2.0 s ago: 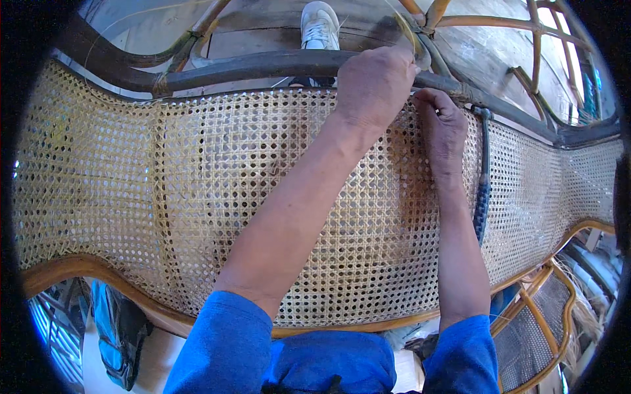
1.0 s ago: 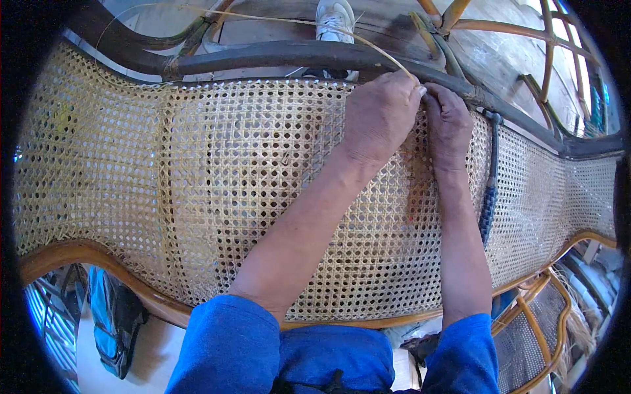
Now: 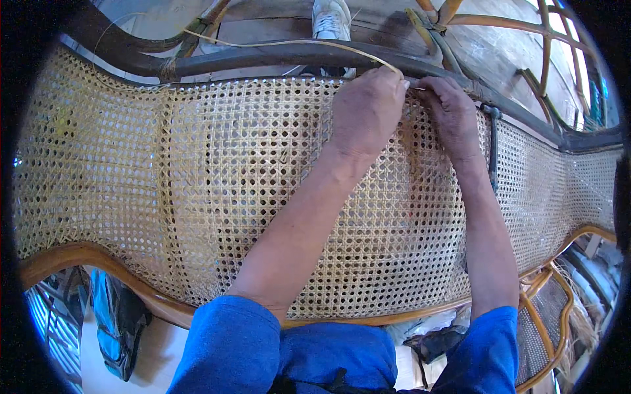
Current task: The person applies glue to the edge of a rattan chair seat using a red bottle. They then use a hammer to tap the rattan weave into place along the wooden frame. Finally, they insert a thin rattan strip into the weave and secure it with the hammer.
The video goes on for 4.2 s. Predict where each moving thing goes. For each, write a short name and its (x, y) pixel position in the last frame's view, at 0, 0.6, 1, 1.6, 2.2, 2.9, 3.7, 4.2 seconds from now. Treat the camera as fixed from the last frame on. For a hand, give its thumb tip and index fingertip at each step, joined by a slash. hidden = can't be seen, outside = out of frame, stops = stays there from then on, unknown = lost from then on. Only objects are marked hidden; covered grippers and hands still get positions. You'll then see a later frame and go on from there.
long thin rattan strip: (296, 41) (304, 47) (304, 47) (304, 47) (304, 47) (304, 47) (294, 38) (302, 26)
bunch of small thin nails: hidden (377, 137) (387, 138) (385, 126) (393, 130) hidden hidden hidden
left hand: (405, 84)/(398, 81) (347, 63)/(409, 123) (364, 66)/(417, 126) (347, 66)/(413, 101) (365, 64)/(422, 108) (419, 109)/(419, 125) (394, 68)/(383, 69) (395, 71)/(388, 68)
right hand: (431, 97)/(421, 83) (421, 121)/(419, 109) (399, 117)/(401, 110) (422, 122)/(419, 107) (411, 128)/(407, 104) (436, 104)/(431, 99) (426, 92)/(427, 84) (422, 91)/(424, 82)

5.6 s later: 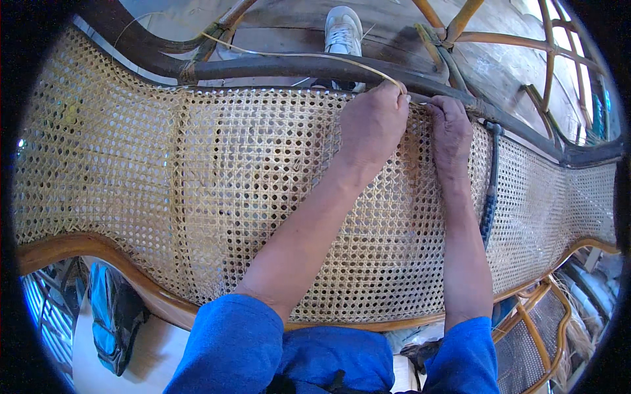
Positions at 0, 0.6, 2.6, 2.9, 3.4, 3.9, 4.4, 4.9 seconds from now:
long thin rattan strip: (312, 55) (307, 53) (364, 60) (365, 62) (373, 68) (367, 66) (375, 72) (371, 69)
right hand: (430, 107)/(431, 98) (428, 107)/(424, 98) (427, 111)/(420, 94) (429, 114)/(421, 95) (431, 112)/(419, 96) (434, 113)/(424, 95) stops

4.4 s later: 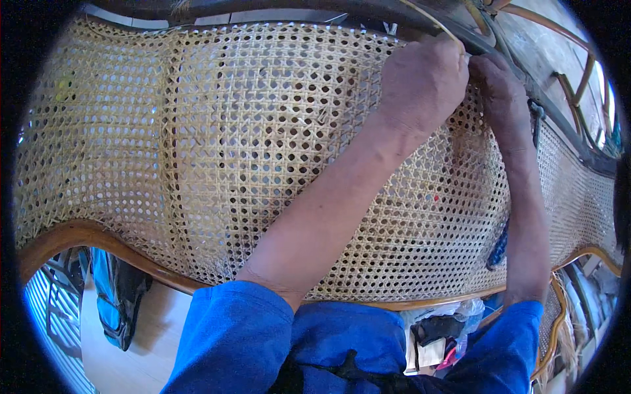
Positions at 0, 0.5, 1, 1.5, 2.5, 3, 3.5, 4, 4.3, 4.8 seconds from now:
hammer with blue grip: (523, 187) (523, 187) (523, 187) (523, 187) (491, 170) (504, 176) (501, 177) (492, 173) (513, 177) (497, 173)
long thin rattan strip: (426, 15) (423, 11) outside outside outside stops
left hand: (461, 57)/(453, 54) (459, 54)/(450, 53) (455, 53)/(449, 49) (451, 51)/(440, 46) (451, 50)/(433, 46) (452, 49)/(435, 45) stops
right hand: (480, 76)/(467, 60) (480, 78)/(468, 59) (479, 76)/(470, 57) (532, 172)/(545, 163) (479, 174)/(472, 169) (489, 176)/(476, 177) (484, 175)/(472, 182) (480, 169)/(467, 179) (496, 179)/(477, 180) (481, 169)/(470, 179)

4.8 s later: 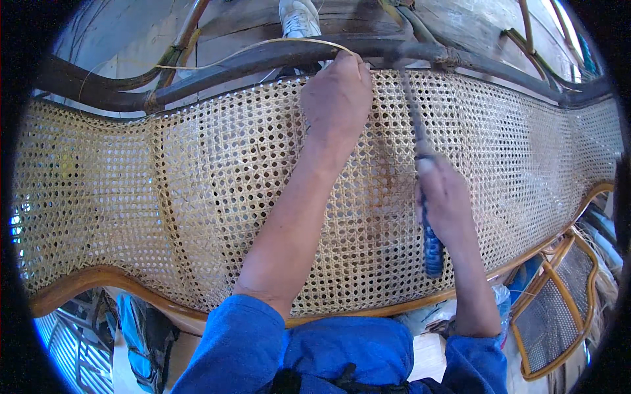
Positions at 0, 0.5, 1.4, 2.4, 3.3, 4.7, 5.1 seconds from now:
hammer with blue grip: (425, 156) (434, 154) (425, 155) (433, 155) (488, 192) (462, 160) (456, 162)
long thin rattan strip: (262, 42) (262, 42) (261, 43) (263, 43) (264, 54) (269, 55) (272, 54)
left hand: (367, 64)/(355, 64) (367, 65)/(357, 66) (368, 64)/(355, 66) (369, 64)/(356, 67) (387, 86)/(381, 76) (392, 103)/(378, 78) (396, 91)/(381, 78)
right hand: (422, 158)/(420, 172) (429, 162)/(421, 175) (420, 163)/(420, 175) (427, 160)/(423, 177) (478, 199)/(471, 184) (454, 159)/(448, 162) (451, 163)/(449, 167)

